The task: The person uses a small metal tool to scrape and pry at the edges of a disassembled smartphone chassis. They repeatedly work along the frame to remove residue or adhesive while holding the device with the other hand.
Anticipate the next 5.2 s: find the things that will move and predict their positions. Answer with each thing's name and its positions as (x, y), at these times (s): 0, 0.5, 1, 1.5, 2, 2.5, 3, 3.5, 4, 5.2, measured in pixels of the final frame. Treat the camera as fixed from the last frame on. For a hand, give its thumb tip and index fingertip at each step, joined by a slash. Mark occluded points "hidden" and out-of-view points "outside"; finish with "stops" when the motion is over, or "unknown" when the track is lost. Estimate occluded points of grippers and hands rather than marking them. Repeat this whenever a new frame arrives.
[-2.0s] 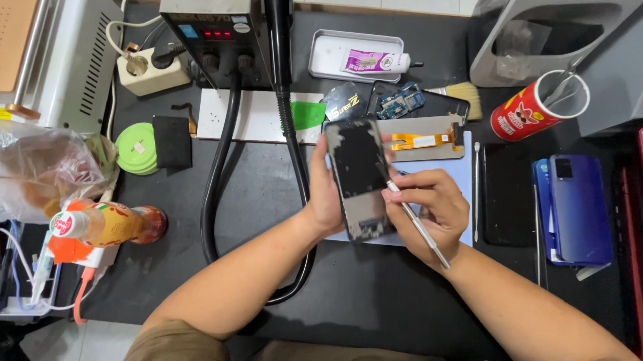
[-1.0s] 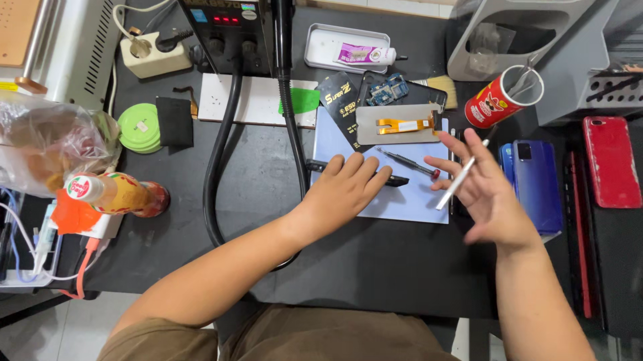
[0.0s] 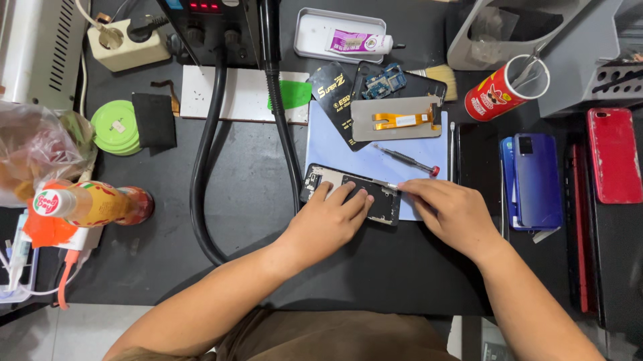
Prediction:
thin silver scraping tool: (397, 188) (397, 186) (400, 186) (402, 188) (394, 186) (374, 180) (366, 177) (375, 180) (375, 180) (359, 167)
right hand: (411, 199)/(403, 185) (415, 200)/(407, 188) (421, 200)/(409, 188) (421, 202)/(410, 189) (408, 197)/(398, 186) (390, 192)/(382, 182) (382, 189)/(374, 178) (383, 187)/(378, 179) (386, 189)/(379, 179) (354, 173)/(359, 166)

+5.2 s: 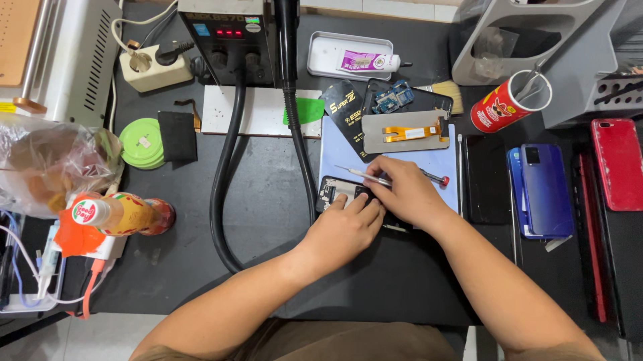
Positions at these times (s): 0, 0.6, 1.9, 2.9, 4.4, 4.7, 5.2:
thin silver scraping tool: (372, 178) (395, 178) (381, 165) (392, 191) (409, 181) (376, 181) (391, 174)
small screwdriver with red cap: (426, 174) (426, 174) (428, 150) (415, 153) stops
right hand: (368, 182)/(372, 176) (383, 186)/(392, 181) (366, 184)/(386, 173) (416, 210)/(393, 189) (402, 197)/(401, 179) (373, 188)/(375, 182) (391, 183)/(401, 186)

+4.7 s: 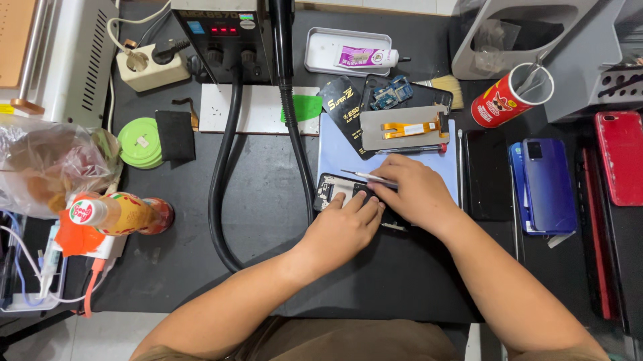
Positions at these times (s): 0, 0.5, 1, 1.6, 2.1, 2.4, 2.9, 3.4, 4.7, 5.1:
thin silver scraping tool: (376, 178) (391, 172) (408, 193) (401, 193) (392, 190) (390, 187) (390, 189) (385, 187) (345, 176) (357, 179)
right hand: (373, 186)/(375, 180) (390, 180)/(401, 184) (404, 200)/(407, 183) (399, 195)/(402, 175) (406, 202)/(397, 187) (408, 204)/(394, 189) (409, 204)/(393, 190) (406, 205)/(390, 189) (365, 187)/(348, 175) (374, 187)/(356, 177)

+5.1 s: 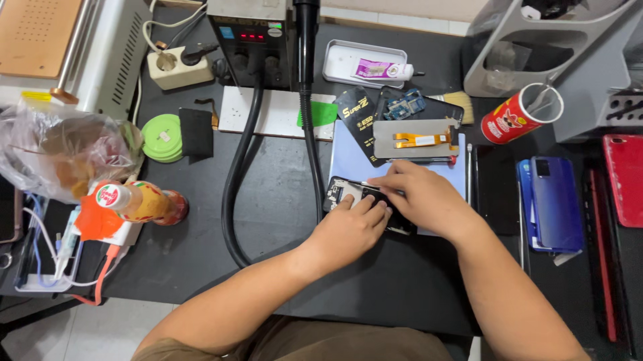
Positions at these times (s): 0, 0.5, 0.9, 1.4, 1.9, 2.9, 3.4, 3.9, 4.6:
thin silver scraping tool: (369, 185) (378, 182) (347, 165) (348, 167) (380, 178) hidden hidden (578, 225) (428, 187)
right hand: (385, 193)/(368, 183) (379, 186)/(371, 175) (344, 180)/(348, 174) (350, 181)/(354, 177) (379, 187)/(385, 185) (545, 355)/(527, 349) (520, 303)/(520, 305) (515, 251)/(529, 265) (430, 195)/(423, 186)

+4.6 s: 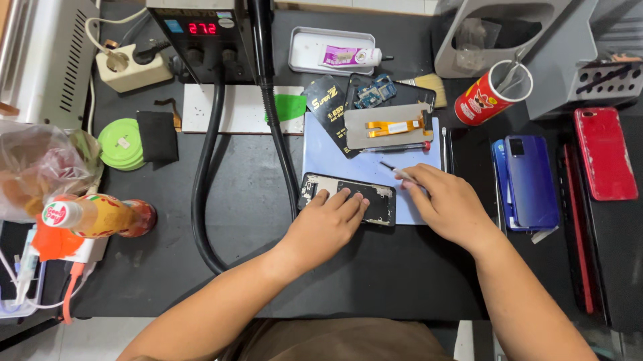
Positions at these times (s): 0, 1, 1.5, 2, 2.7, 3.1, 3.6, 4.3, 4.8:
right hand: (408, 185)/(401, 177) (399, 192)/(403, 186) (401, 191)/(404, 190) (403, 193)/(400, 178) (407, 190)/(405, 178) (405, 191)/(405, 181) (407, 186)/(407, 177) (402, 184)/(402, 174) (397, 186)/(398, 179)

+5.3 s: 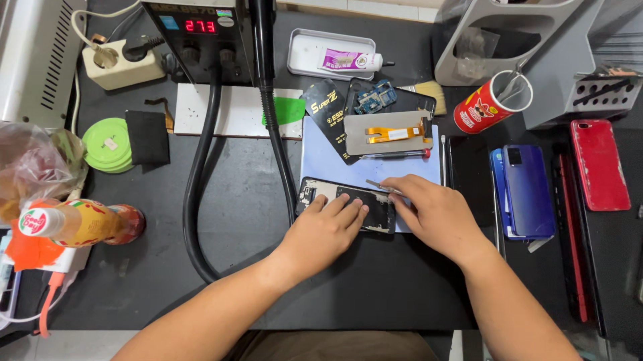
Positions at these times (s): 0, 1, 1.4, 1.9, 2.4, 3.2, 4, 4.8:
thin silver scraping tool: (390, 190) (388, 195) (384, 193) (357, 187) (344, 184) (353, 184) (318, 169) (319, 169)
right hand: (393, 199)/(385, 184) (396, 203)/(392, 195) (392, 201)/(388, 192) (369, 200)/(359, 185) (353, 191)/(345, 181) (359, 187)/(354, 178) (319, 178)/(323, 172) (320, 176)/(325, 171)

